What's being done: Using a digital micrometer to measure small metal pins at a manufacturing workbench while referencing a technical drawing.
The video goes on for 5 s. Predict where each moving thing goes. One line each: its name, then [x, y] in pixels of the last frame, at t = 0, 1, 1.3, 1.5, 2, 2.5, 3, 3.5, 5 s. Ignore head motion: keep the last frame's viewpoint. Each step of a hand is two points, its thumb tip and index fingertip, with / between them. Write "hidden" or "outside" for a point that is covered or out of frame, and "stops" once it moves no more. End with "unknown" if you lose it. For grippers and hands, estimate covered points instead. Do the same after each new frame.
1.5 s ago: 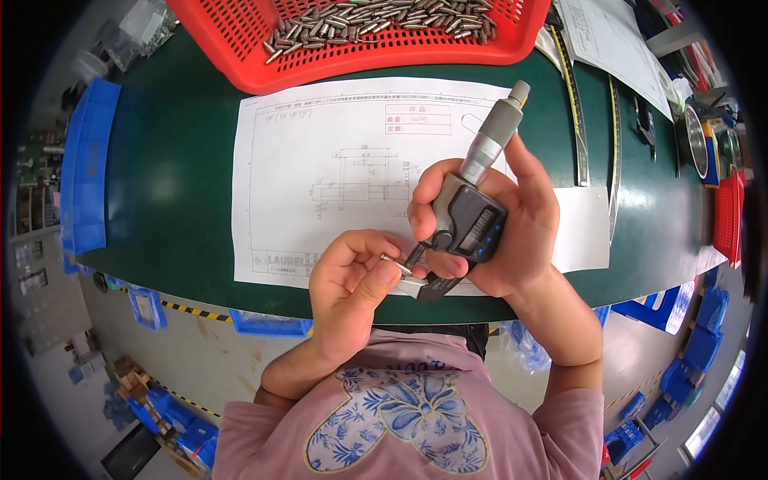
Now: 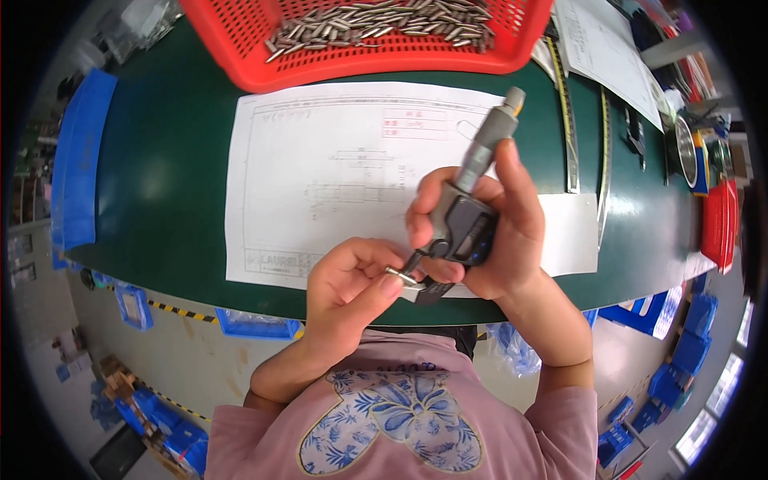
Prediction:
grey digital micrometer: [463, 216] [465, 208] [485, 189] [479, 195] [483, 198] [479, 198] [481, 195] [478, 195] [488, 194]
small metal pin: hidden hidden [398, 204] [408, 248] [412, 249] [408, 248] [405, 241] hidden hidden
left hand: [396, 283]/[400, 265] [327, 35]/[326, 28] [376, 183]/[385, 169] [388, 244]/[399, 232] [389, 246]/[404, 231] [390, 247]/[398, 230] [391, 246]/[401, 227] [307, 43]/[305, 35] [393, 238]/[406, 223]
right hand: [516, 141]/[426, 204] [520, 135]/[428, 188] [535, 131]/[447, 158] [519, 131]/[439, 166] [533, 129]/[444, 171] [533, 130]/[438, 167] [534, 124]/[439, 164] [528, 136]/[436, 163] [541, 130]/[451, 164]

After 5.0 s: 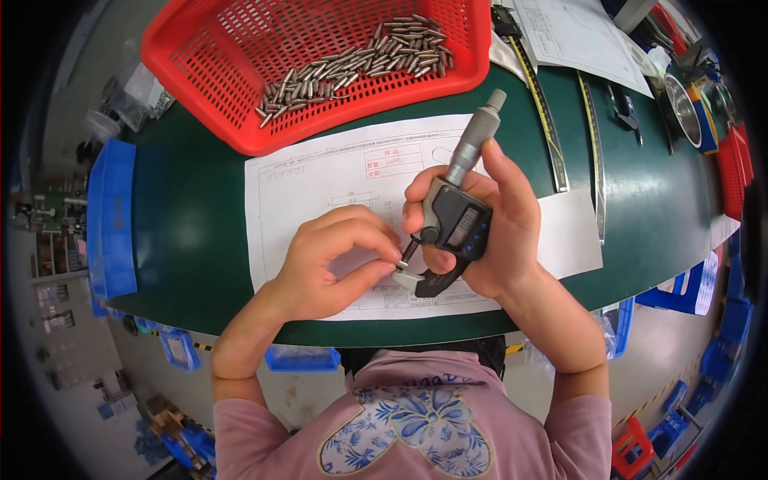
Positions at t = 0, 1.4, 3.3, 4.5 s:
left hand: [384, 266]/[390, 252] [289, 95]/[287, 89] [376, 264]/[376, 245] [293, 96]/[290, 87]

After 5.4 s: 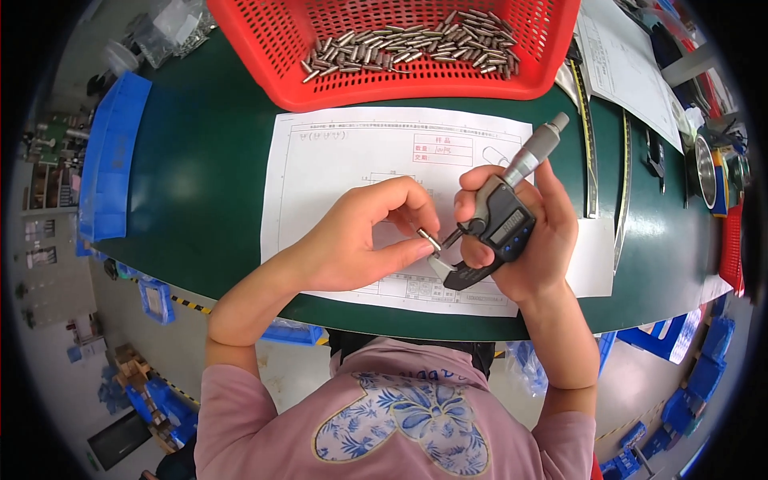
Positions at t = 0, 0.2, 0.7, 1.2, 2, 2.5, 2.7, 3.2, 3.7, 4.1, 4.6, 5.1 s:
small metal pin: [430, 240] [430, 248] [427, 251] [434, 256] [379, 108] hidden hidden hidden hidden hidden hidden hidden
small metal pin: hidden hidden hidden hidden hidden hidden hidden [434, 220] [433, 235] stops
left hand: [421, 251]/[426, 228] [427, 257]/[426, 236] [420, 258]/[424, 238] [422, 254]/[426, 236] [370, 112]/[369, 103] [362, 36]/[359, 35] [361, 37]/[356, 37] [429, 224]/[434, 204] [427, 242]/[433, 221] [423, 238]/[429, 219] [425, 241]/[432, 224] [423, 233]/[427, 216]
right hand: [550, 157]/[468, 180] [552, 160]/[466, 184] [553, 157]/[466, 188] [550, 156]/[463, 187] [557, 161]/[468, 182] [559, 157]/[470, 179] [554, 158]/[466, 179] [567, 156]/[482, 166] [566, 158]/[477, 172] [560, 154]/[480, 178] [558, 153]/[476, 176] [556, 153]/[471, 169]

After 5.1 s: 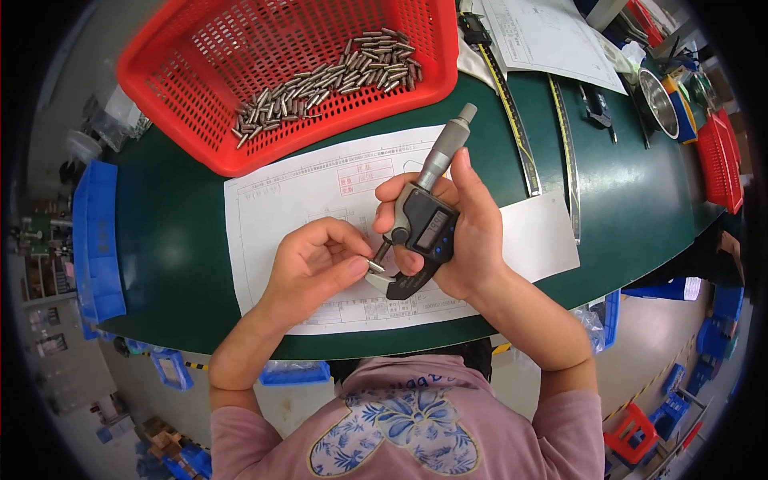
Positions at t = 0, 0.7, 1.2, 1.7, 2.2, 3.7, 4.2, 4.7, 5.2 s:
grey digital micrometer: [424, 217] [275, 224] [227, 252] [245, 250] stops
yellow pencil: [451, 143] [451, 143] [458, 181] [346, 245] [351, 254] [348, 249] stops
left hand: [360, 262]/[361, 245] [286, 202]/[297, 169] [204, 209]/[229, 223] [225, 202]/[250, 222] [224, 197]/[249, 222] [219, 206]/[251, 227] stops
right hand: [468, 148]/[385, 192] [368, 192]/[310, 190] [484, 134]/[471, 133] [328, 244]/[329, 230] [334, 249]/[338, 244] [332, 245]/[341, 240] unknown

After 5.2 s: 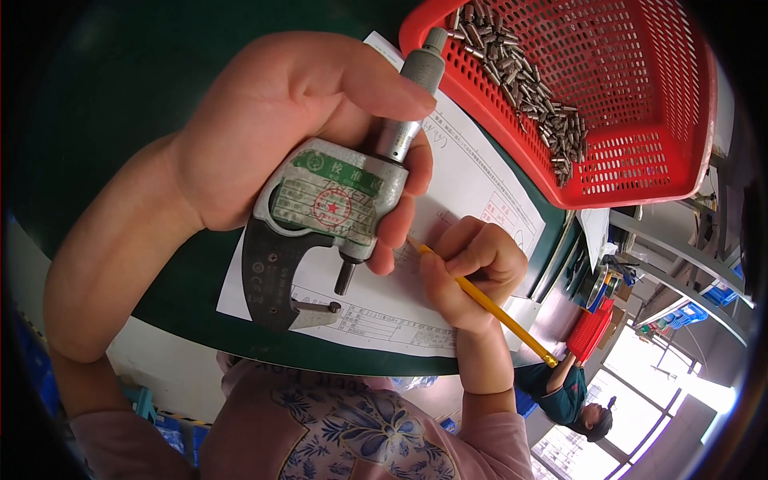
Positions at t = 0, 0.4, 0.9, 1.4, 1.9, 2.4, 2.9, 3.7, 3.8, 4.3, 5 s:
grey digital micrometer: [336, 194] [337, 192] [370, 247] [602, 284] [604, 317] [585, 313] [579, 310] [577, 319] [572, 309] [578, 234] [579, 231]
yellow pencil: [485, 300] [488, 292] [520, 288] [521, 273] stops
left hand: [391, 72]/[416, 182] [387, 66]/[415, 176] [407, 78]/[416, 189] [657, 218]/[618, 211] [578, 87]/[552, 71] [509, 41]/[494, 31] [561, 97]/[551, 90] [448, 134]/[429, 135] [456, 141]/[436, 147] [457, 129]/[428, 143] [447, 124]/[424, 127]
right hand: [424, 256]/[459, 273] [429, 255]/[465, 269] [539, 267]/[543, 251] [611, 272]/[613, 216] [610, 300]/[618, 264] [591, 303]/[603, 268] [584, 299]/[591, 251] [574, 294]/[560, 282] [573, 284]/[559, 279] [576, 209]/[569, 215] [580, 247]/[575, 256]

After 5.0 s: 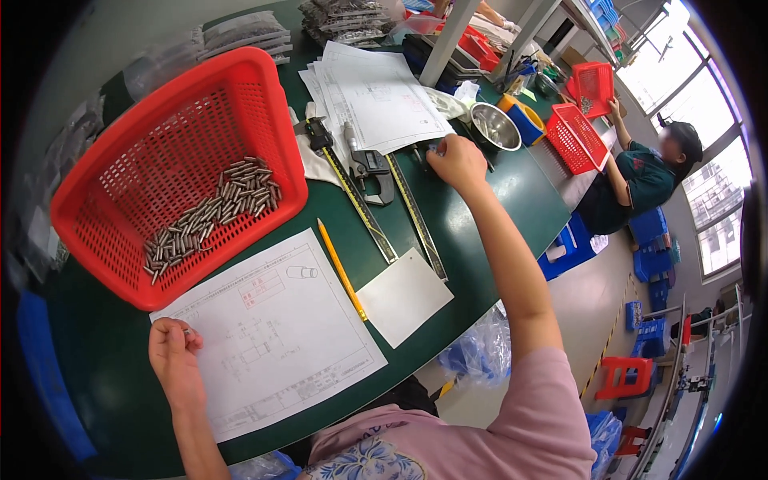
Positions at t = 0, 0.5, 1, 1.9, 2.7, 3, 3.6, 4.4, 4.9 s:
black digital micrometer: [432, 151] [456, 166] [519, 200] [306, 301] [302, 308] stops
small metal pin: [190, 335] [194, 321] [181, 312] [287, 348] [293, 362] stops
left hand: [173, 326]/[177, 331] [186, 324]/[185, 321] [168, 316]/[172, 298] [268, 341]/[280, 329] [277, 350]/[292, 342] [275, 353]/[289, 342] stops
right hand: [429, 145]/[442, 150] [453, 163]/[457, 167] [537, 175]/[512, 201] [341, 217]/[291, 276] [353, 217]/[289, 293] [352, 214]/[285, 294] [338, 224]/[278, 295] [330, 228]/[275, 294] [330, 225]/[274, 292]

